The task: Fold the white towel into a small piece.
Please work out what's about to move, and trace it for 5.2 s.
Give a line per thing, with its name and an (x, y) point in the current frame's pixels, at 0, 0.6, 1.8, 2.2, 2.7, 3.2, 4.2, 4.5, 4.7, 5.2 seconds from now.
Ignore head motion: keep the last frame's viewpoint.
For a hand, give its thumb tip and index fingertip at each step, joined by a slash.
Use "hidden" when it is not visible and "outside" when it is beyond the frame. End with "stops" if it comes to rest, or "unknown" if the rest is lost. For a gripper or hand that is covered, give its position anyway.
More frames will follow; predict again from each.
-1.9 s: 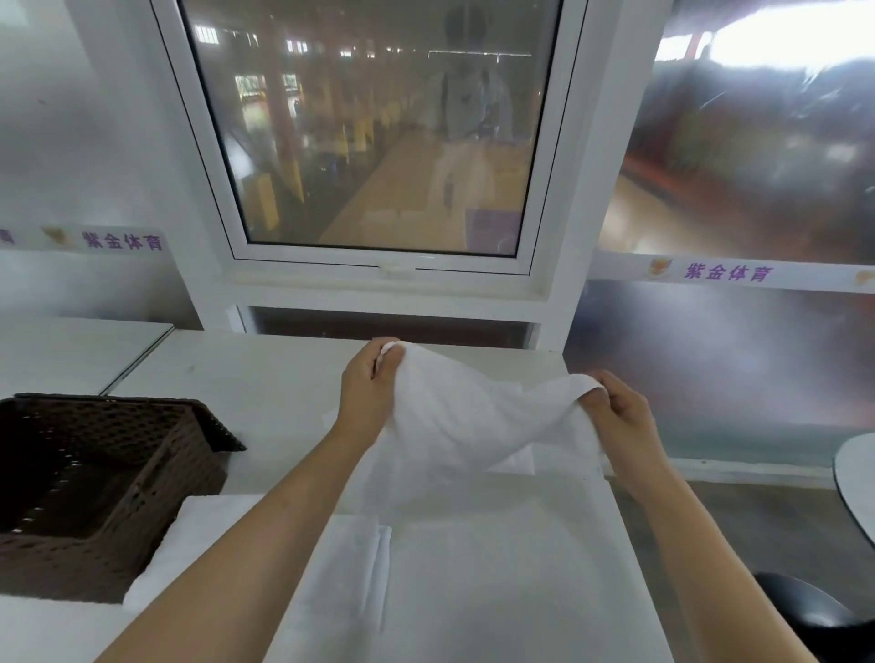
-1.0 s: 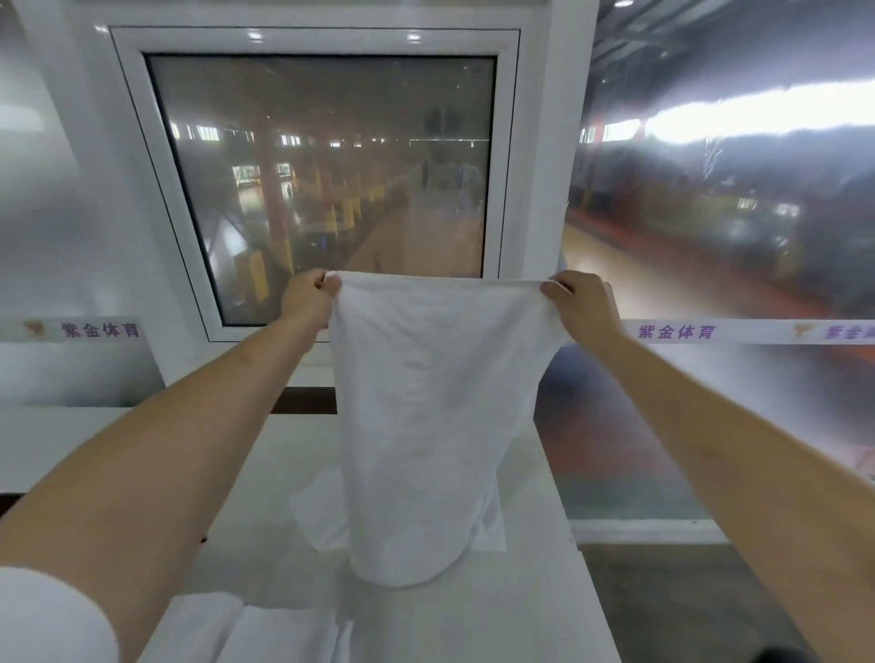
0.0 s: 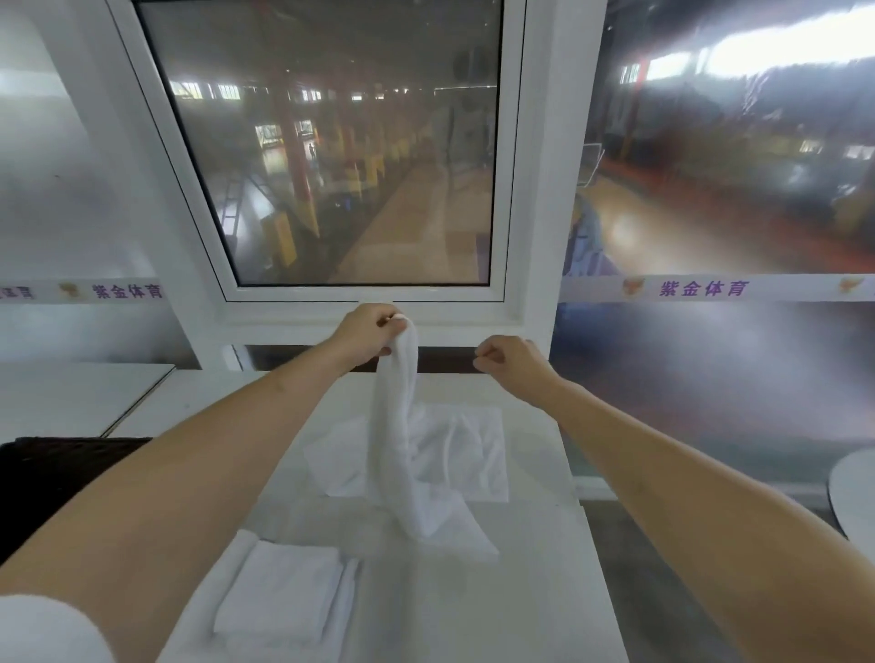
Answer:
white towel: (401, 444) (425, 444) (461, 368) (481, 456) outside outside (480, 653) (479, 641) (478, 641) (474, 627)
left hand: (400, 319)/(403, 334) (395, 309)/(407, 319) (339, 232)/(348, 237) (346, 328)/(358, 336) outside outside (390, 548)/(396, 562) (391, 541)/(397, 552) (393, 546)/(398, 556) (386, 537)/(390, 549)
right hand: (476, 361)/(477, 361) (430, 396)/(438, 392) (566, 249)/(563, 252) (621, 354)/(614, 358) outside outside (570, 564)/(567, 571) (570, 552)/(564, 555) (570, 548)/(561, 551) (565, 534)/(561, 533)

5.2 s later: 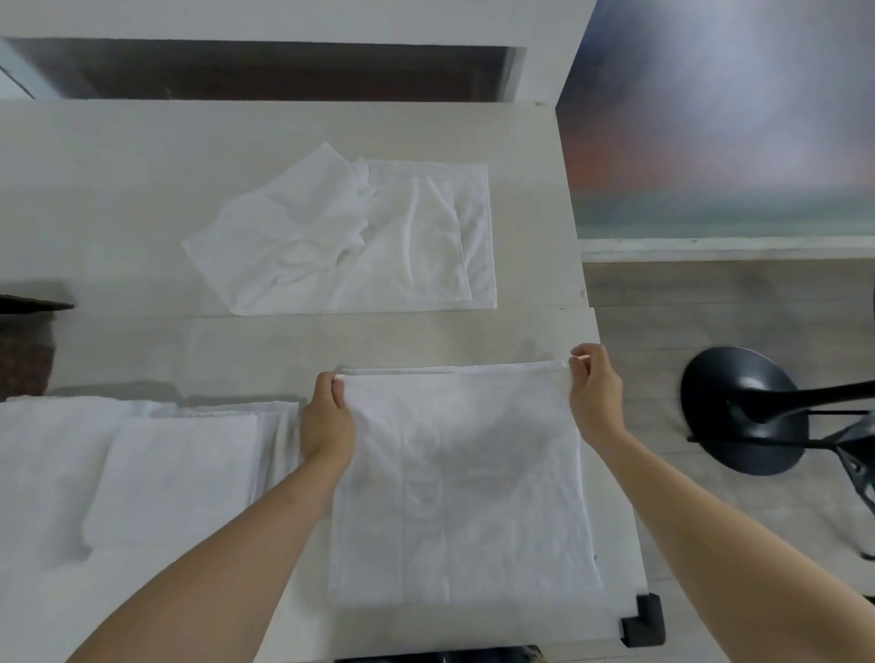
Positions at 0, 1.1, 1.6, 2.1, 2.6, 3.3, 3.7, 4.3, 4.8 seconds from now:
white towel: (461, 485) (467, 467) (467, 468) (467, 468) (469, 486) (497, 565) (489, 540) (492, 521) (491, 515)
left hand: (331, 380)/(340, 391) (360, 380)/(342, 366) (443, 431)/(438, 392) (427, 526)/(432, 480) (392, 610)/(385, 584) (363, 539)/(374, 523) (369, 486)/(374, 486) (381, 487)/(363, 460) (360, 476)/(357, 480)
right hand: (579, 361)/(574, 358) (554, 361)/(568, 362) (496, 420)/(498, 379) (527, 516)/(521, 471) (561, 587)/(560, 557) (599, 527)/(605, 531) (586, 489)/(590, 494) (589, 469)/(596, 478) (590, 460)/(594, 467)

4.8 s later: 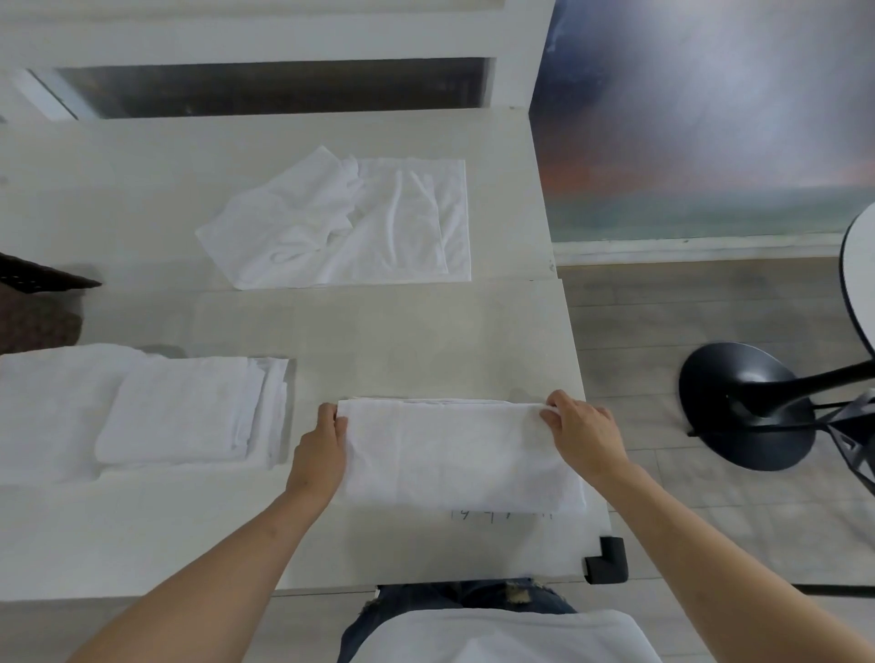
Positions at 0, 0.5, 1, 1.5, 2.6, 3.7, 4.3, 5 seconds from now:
white towel: (458, 455) (456, 446) (461, 447) (450, 431) (457, 440) (444, 398) stops
left hand: (338, 417)/(336, 423) (358, 411)/(345, 387) (442, 455)/(440, 415) (415, 417)/(405, 378) (409, 458)/(430, 450) (406, 417)/(401, 393) (416, 410)/(416, 375) (441, 401)/(428, 363)
right hand: (551, 406)/(556, 414) (545, 411)/(550, 393) (488, 454)/(484, 413) (493, 443)/(492, 420) (528, 500)/(500, 453) (494, 406)/(500, 428) (461, 394)/(462, 359) (465, 402)/(466, 364)

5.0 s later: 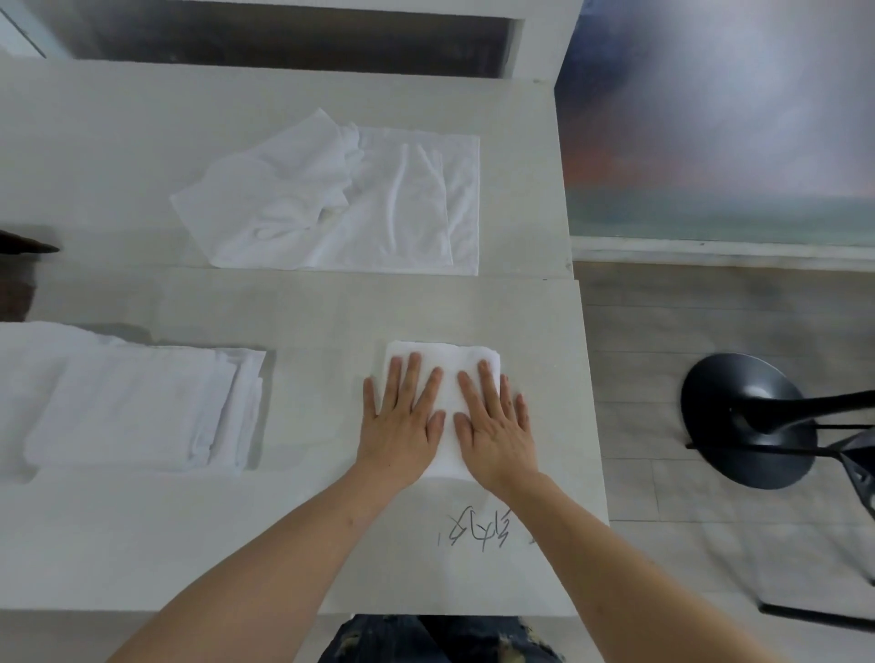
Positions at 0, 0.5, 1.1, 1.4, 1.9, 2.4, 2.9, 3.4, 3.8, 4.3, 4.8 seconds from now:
white towel: (443, 407) (441, 430) (322, 377) (90, 400) outside outside (11, 389) stops
left hand: (435, 411)/(424, 367) (395, 442)/(391, 404) (263, 409)/(235, 351) outside outside outside outside outside (81, 321)/(90, 292) (298, 290)/(306, 268) (427, 274)/(425, 259)
right hand: (463, 415)/(467, 371) (475, 448)/(476, 427) (361, 398)/(360, 365) (130, 396)/(104, 362) outside outside (9, 380)/(17, 338) (1, 353)/(14, 327) (176, 295)/(176, 277) (395, 283)/(397, 276) (471, 263)/(465, 254)

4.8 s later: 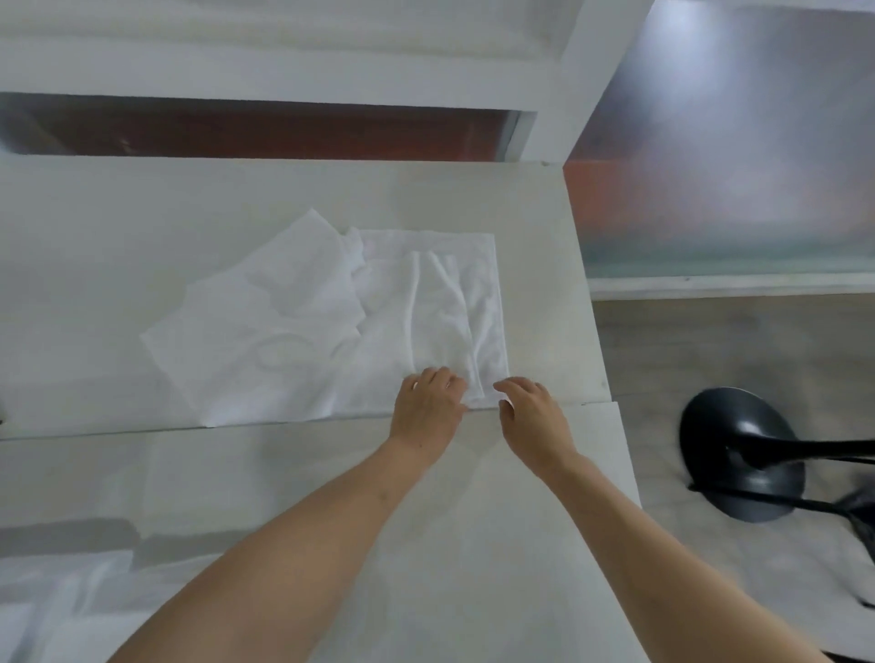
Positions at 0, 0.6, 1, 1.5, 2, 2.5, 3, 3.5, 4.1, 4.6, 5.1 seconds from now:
white towel: (335, 325) (341, 324) (318, 349) (307, 422) (298, 638) (354, 629) (211, 212) hidden outside outside outside
left hand: (459, 414)/(455, 395) (451, 370)/(451, 377) (404, 425)/(411, 429) (206, 485)/(226, 473) outside outside unknown
right hand: (509, 403)/(499, 386) (513, 424)/(498, 387) (443, 409)/(447, 359) (454, 536)/(472, 549) outside outside unknown

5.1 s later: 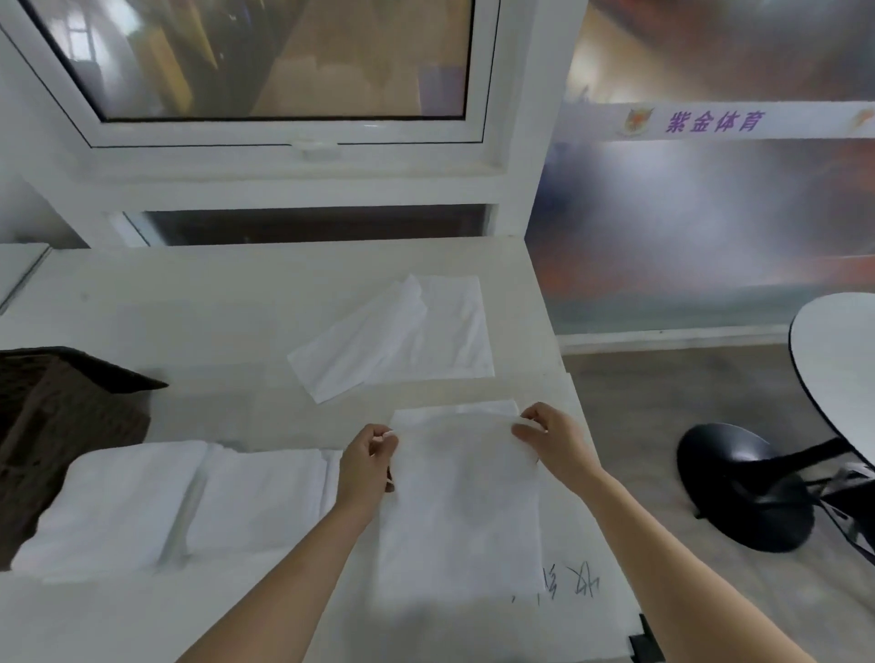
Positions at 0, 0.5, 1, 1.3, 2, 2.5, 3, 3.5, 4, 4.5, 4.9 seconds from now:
white towel: (459, 503) (457, 487) (462, 478) (463, 479) (459, 483) (460, 482) (460, 508) (460, 495) (459, 489) (465, 495) (464, 508)
left hand: (392, 436)/(395, 440) (390, 401)/(393, 411) (386, 402)/(386, 413) (392, 410)/(385, 401) (427, 536)/(436, 506) (416, 564)/(421, 549) (399, 513)/(404, 513) (401, 455)/(399, 461) (400, 451)/(398, 443) (445, 506)/(444, 468) (432, 507)/(404, 475)
right hand: (522, 430)/(525, 434) (504, 403)/(504, 408) (494, 386)/(503, 393) (490, 400)/(500, 389) (508, 512)/(494, 474) (518, 568)/(511, 547) (522, 524)/(527, 523) (519, 461)/(521, 455) (503, 444)/(510, 437) (480, 490)/(476, 461) (492, 491)/(502, 498)

